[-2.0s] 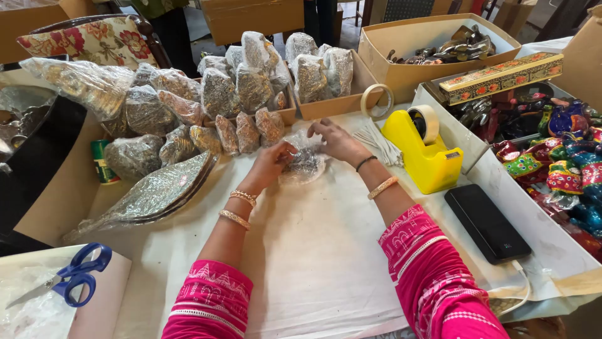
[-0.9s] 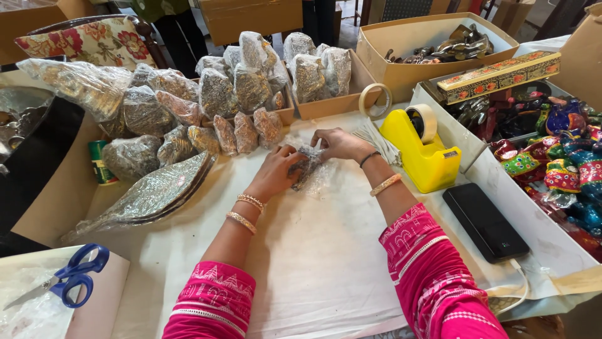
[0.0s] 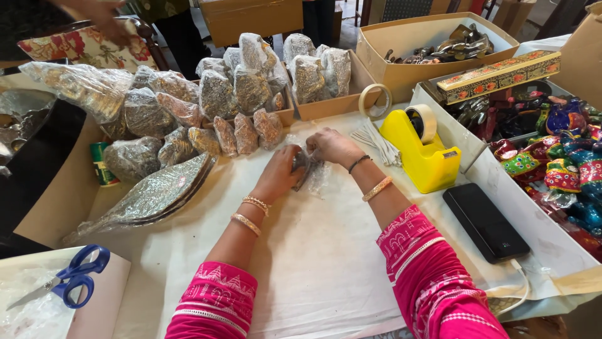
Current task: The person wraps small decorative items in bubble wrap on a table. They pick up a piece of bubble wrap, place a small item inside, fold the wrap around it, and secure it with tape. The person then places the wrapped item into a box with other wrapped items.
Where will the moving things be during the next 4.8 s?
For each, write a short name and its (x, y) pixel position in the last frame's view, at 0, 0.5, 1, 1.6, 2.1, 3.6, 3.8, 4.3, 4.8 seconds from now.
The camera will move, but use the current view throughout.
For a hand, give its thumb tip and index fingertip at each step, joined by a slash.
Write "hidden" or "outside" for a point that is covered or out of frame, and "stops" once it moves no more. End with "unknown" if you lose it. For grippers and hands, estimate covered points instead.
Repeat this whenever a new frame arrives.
left hand: (303, 169)/(300, 151) (303, 176)/(306, 157) (310, 183)/(301, 166) (294, 163)/(292, 155) (292, 166)/(304, 157) (283, 154)/(282, 151) (286, 157)/(286, 154) (286, 164)/(288, 154) (294, 168)/(292, 156)
right hand: (315, 155)/(311, 151) (316, 158)/(313, 149) (317, 177)/(309, 164) (305, 156)/(310, 147) (333, 140)/(335, 131) (302, 159)/(298, 155) (300, 158)/(289, 137) (300, 157)/(290, 145) (301, 157)/(299, 153)

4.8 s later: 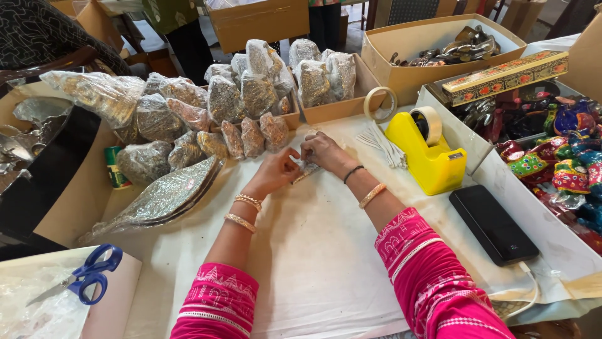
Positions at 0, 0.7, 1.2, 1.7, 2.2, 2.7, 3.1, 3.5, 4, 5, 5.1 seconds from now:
small decorative figurine in clear plastic wrap: (305, 169) (305, 168) (307, 163) (315, 158) stops
left hand: (300, 172)/(299, 160) (294, 173)/(301, 171) (301, 168)/(302, 154) (303, 172)/(310, 153) (304, 173)/(310, 158) (304, 173)/(308, 161) (305, 174)/(311, 151) (308, 175)/(316, 159) (305, 172)/(315, 154) (307, 170)/(307, 153) (306, 171)/(307, 154)
right hand: (308, 161)/(305, 157) (317, 167)/(305, 164) (316, 163)/(307, 162) (337, 165)/(330, 126) (318, 154)/(314, 146) (317, 152)/(314, 149) (322, 150)/(314, 144) (326, 156)/(319, 145) (324, 157)/(323, 151) (323, 152)/(314, 146) (323, 152)/(313, 146)

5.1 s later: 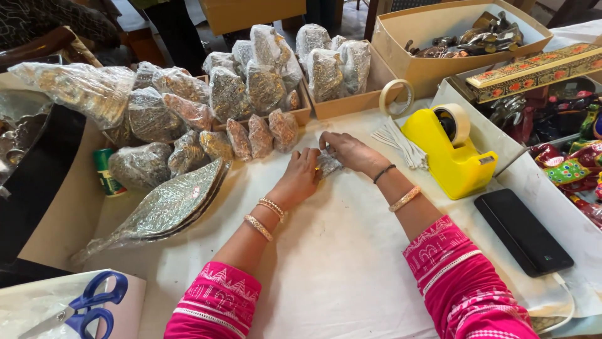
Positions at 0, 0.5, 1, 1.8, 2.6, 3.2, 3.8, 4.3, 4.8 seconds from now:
left hand: (318, 174)/(318, 155) (320, 173)/(318, 161) (320, 173)/(315, 161) (320, 177)/(316, 172) (315, 176)/(316, 169) (311, 167)/(311, 156) (307, 158)/(308, 150) (312, 161)/(309, 158) (315, 179)/(311, 171)
right hand: (335, 153)/(325, 146) (334, 153)/(332, 143) (336, 156)/(333, 152) (330, 153)/(324, 147) (329, 142)/(328, 135) (324, 158)/(320, 153) (321, 156)/(320, 150) (322, 161)/(319, 155) (328, 168)/(323, 163)

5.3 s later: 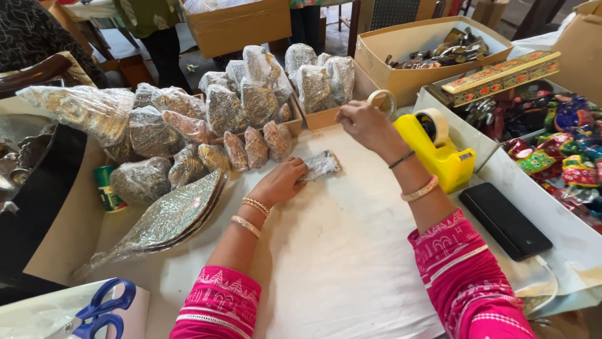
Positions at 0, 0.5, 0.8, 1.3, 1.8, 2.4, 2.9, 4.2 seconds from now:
strip of clear tape: hidden hidden (451, 132) (449, 137) (453, 140) (460, 152) (471, 157) (483, 150)
right hand: (343, 119)/(341, 120) (441, 118)/(448, 118) (462, 141)/(465, 138) (456, 141)/(461, 139) (461, 140)/(472, 129) (468, 154)/(479, 147) (471, 159)/(472, 158) (464, 159)/(472, 159)

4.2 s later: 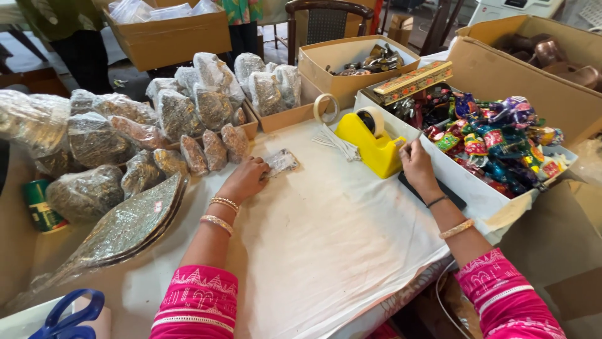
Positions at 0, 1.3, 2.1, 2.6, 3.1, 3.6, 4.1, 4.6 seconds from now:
small decorative figurine in clear plastic wrap: (279, 164) (274, 165) (277, 163) (273, 157) (259, 157) (259, 156) (259, 156) (253, 152)
strip of clear tape: (414, 139) (274, 157) hidden hidden hidden hidden hidden hidden
left hand: (266, 180)/(268, 172) (267, 180)/(266, 174) (267, 181)/(267, 165) (266, 163)/(256, 149) (252, 154)/(250, 141) (249, 150)/(247, 138) (250, 150)/(247, 137) (246, 148)/(241, 137)
right hand: (401, 148)/(406, 148) (276, 167)/(275, 151) (282, 152)/(278, 147) (280, 168)/(272, 158) (271, 156)/(265, 151) (274, 162)/(266, 153) (277, 158)/(267, 146) (276, 139)/(271, 141)

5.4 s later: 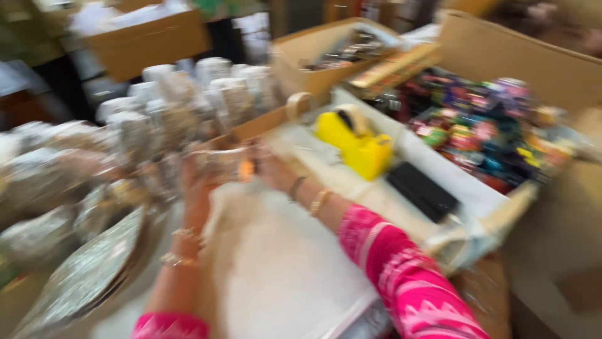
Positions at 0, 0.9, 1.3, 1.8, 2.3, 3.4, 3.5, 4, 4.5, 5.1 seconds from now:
small decorative figurine in clear plastic wrap: (226, 166) (209, 163) (213, 164) (218, 165) (248, 166) (241, 166) (235, 165) (191, 160) (119, 146) (48, 176)
left hand: (217, 171)/(201, 153) (201, 164)/(189, 155) (206, 165)/(193, 157) (209, 167)/(195, 155) (240, 170)/(229, 155) (231, 169)/(221, 153) (222, 166)/(212, 151) (183, 156)/(173, 146) (107, 135)/(105, 125) (28, 171)/(33, 150)
right hand: (247, 149)/(245, 144) (239, 148)/(231, 153) (238, 149)/(233, 150) (249, 143)/(234, 149) (274, 142)/(260, 153) (263, 142)/(248, 155) (263, 141)/(249, 155) (240, 167)/(245, 168) (238, 175)/(243, 172) (238, 176)/(242, 172)

